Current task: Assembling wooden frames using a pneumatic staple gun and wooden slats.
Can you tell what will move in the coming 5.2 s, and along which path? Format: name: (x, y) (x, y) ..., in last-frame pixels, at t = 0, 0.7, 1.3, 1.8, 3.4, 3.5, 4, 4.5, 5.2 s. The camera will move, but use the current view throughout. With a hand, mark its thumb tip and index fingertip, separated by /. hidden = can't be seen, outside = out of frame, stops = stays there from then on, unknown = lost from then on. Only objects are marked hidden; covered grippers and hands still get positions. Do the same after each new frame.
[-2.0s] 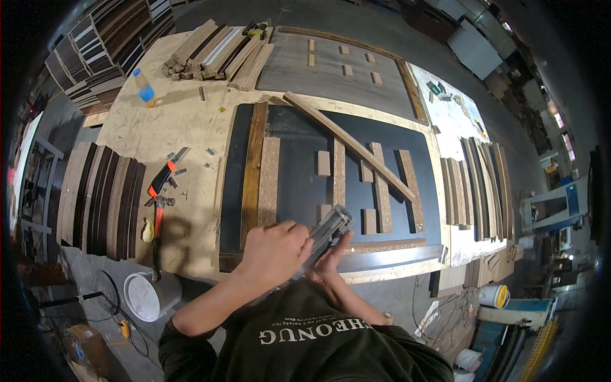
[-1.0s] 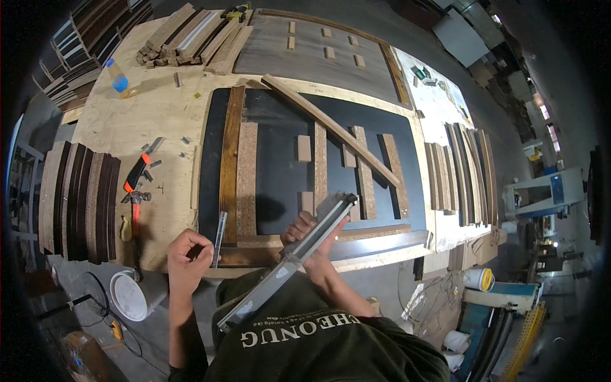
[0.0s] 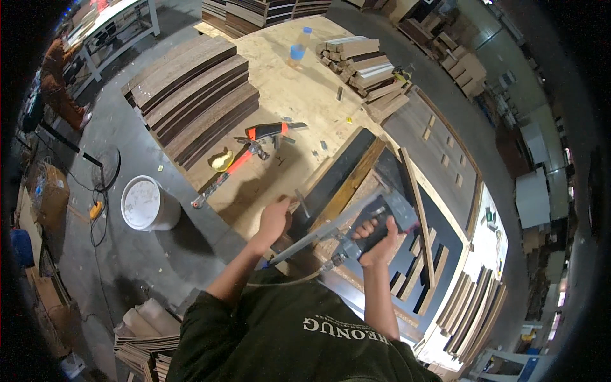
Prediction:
grey pneumatic staple gun: (374, 222) (380, 283) (394, 278) (404, 276) (276, 255) (277, 264) (327, 289) (342, 290) (343, 281)
strip of metal staples: (303, 203) (392, 255) hidden hidden hidden hidden hidden hidden hidden
short particleboard slat: (400, 240) (400, 240) (400, 240) (400, 240) (397, 241) (389, 244) (387, 246) (385, 247) (381, 245)
left hand: (290, 209)/(295, 200) (371, 263)/(378, 248) (392, 293)/(411, 276) (374, 270)/(375, 270) (278, 274)/(267, 248) (283, 283)/(271, 259) (331, 305)/(321, 291) (339, 300)/(344, 276) (339, 294)/(341, 271)
right hand: (394, 217)/(377, 224) (401, 288)/(381, 273) (403, 288)/(383, 281) (406, 283)/(391, 281) (361, 267)/(384, 253) (354, 276)/(377, 258) (353, 294)/(374, 263) (359, 293)/(377, 264) unknown

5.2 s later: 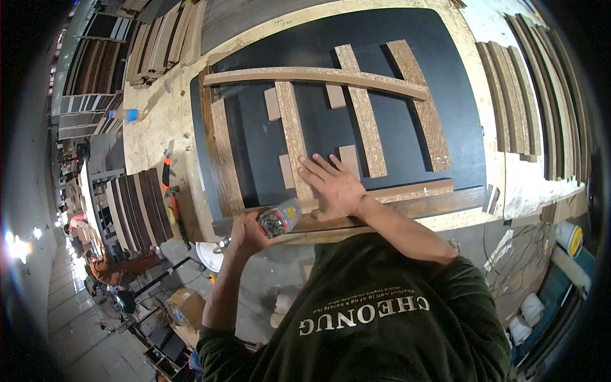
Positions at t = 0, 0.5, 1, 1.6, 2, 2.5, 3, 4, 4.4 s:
grey pneumatic staple gun: (277, 220) (281, 221) (284, 219) (295, 231) (299, 229) (286, 228) (284, 224) (283, 225) (290, 229)
long wooden rail: (316, 75) (316, 75) (316, 75) (309, 78) (286, 39) (292, 37) stops
short particleboard slat: (363, 111) (363, 111) (363, 111) (363, 111) (363, 111) (359, 122) stops
left hand: (280, 236)/(267, 213) (283, 236)/(272, 209) (285, 237)/(273, 209) (297, 239)/(287, 219) (298, 239)/(294, 218) (288, 238)/(279, 217) (288, 235)/(277, 217) (284, 237)/(276, 215) (291, 236)/(280, 217)

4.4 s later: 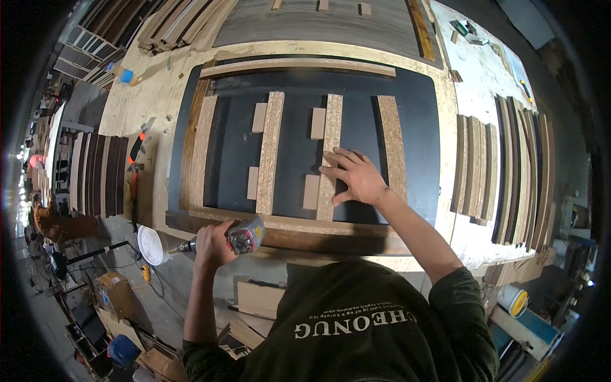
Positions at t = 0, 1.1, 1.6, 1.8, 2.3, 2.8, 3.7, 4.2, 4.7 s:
grey pneumatic staple gun: (242, 237) (256, 240) (257, 239) (252, 241) (231, 234) (268, 233) stops
short particleboard slat: (330, 157) (336, 158) (334, 157) (329, 157) (329, 157) (328, 156) (330, 155) (327, 154) (344, 151)
left hand: (241, 244)/(235, 224) (248, 246)/(240, 228) (244, 246)/(242, 225) (245, 248)/(239, 228) (235, 249)/(230, 222) (279, 246)/(281, 218) (277, 244)/(283, 222) (277, 245)/(287, 221) (280, 247)/(280, 221)
right hand: (338, 203)/(324, 167) (319, 140)/(325, 104) (325, 154)/(326, 112) (334, 205)/(324, 166) (340, 240)/(336, 193) (332, 237)/(329, 199) (333, 236)/(328, 202) (333, 237)/(326, 202) (365, 213)/(379, 178)

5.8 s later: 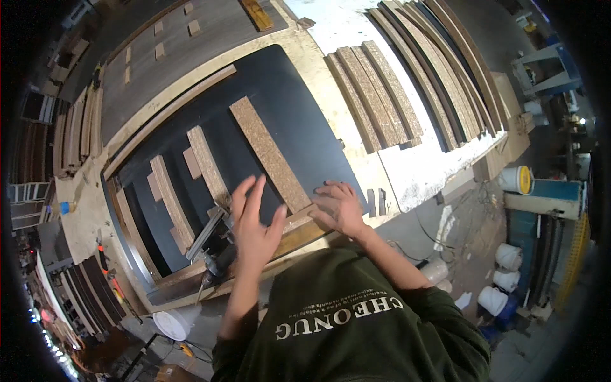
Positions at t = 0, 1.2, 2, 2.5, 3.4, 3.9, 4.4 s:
grey pneumatic staple gun: (216, 250) (216, 250) (224, 241) (210, 251) (261, 242) stops
left hand: (277, 207)/(254, 178) (289, 166)/(265, 146) (237, 260)/(212, 234) (231, 253)/(218, 241) (279, 249)/(270, 233) (280, 250)/(271, 232) (288, 243)/(277, 228)
right hand: (315, 213)/(317, 200) (319, 215)/(320, 207) (320, 219)/(307, 199) (318, 220)/(305, 196) unknown

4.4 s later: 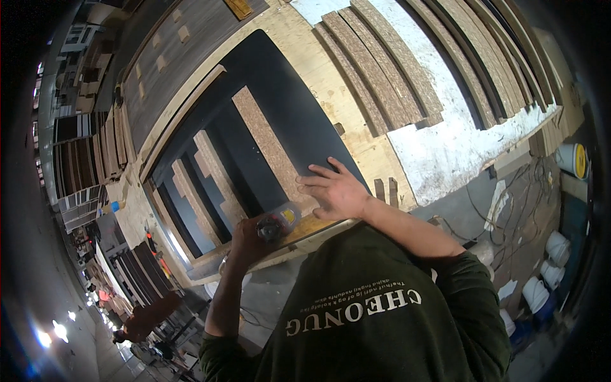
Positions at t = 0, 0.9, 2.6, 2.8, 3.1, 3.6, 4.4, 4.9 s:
grey pneumatic staple gun: (275, 224) (272, 247) (207, 287) (208, 286) (203, 288) (137, 234) (144, 201) (146, 201)
long wooden rail: (177, 117) (177, 117) (192, 132) (195, 142) (192, 145) (189, 148) stops
wide particleboard slat: (272, 149) (270, 146) (259, 142) stops
left hand: (284, 236)/(275, 220) (279, 252)/(271, 240) (213, 288)/(213, 289) (214, 288)/(214, 289) (208, 288)/(208, 286) (143, 243)/(140, 232) (150, 211)/(145, 203) (152, 211)/(145, 202)
right hand: (320, 209)/(308, 189) (319, 209)/(303, 173) (184, 144)/(184, 132) (185, 153)/(187, 143) (178, 172)/(174, 159) (171, 186)/(165, 175) stops

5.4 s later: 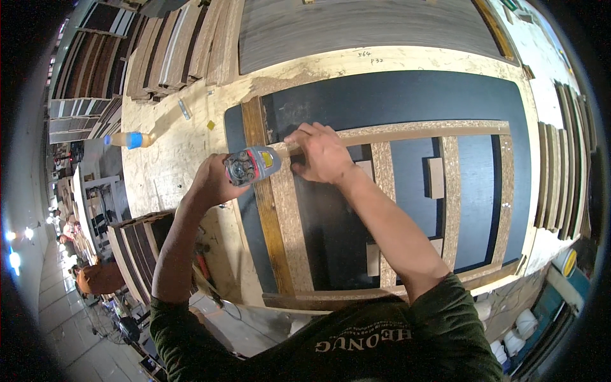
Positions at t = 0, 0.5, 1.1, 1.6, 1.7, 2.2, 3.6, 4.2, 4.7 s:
grey pneumatic staple gun: (250, 166) (249, 165) (303, 149) (329, 134) (332, 134) (332, 135) (380, 292) (410, 141) (417, 135)
long wooden rail: (391, 132) (392, 133) (407, 131) (411, 129) (409, 129) (407, 128) (452, 129) (433, 128) (439, 128)
left hand: (248, 188)/(239, 163) (246, 182)/(239, 163) (296, 176)/(293, 140) (325, 154)/(320, 128) (335, 158)/(331, 132) (333, 158)/(332, 136) (376, 309)/(368, 292) (413, 163)/(398, 140) (420, 154)/(408, 138)
right hand: (299, 166)/(292, 142) (298, 167)/(292, 143) (393, 151)/(396, 122) (389, 150)/(397, 126) (389, 149)/(397, 126) (389, 149)/(396, 125) (502, 156)/(511, 128) (498, 143)/(500, 121) (497, 145)/(501, 121)

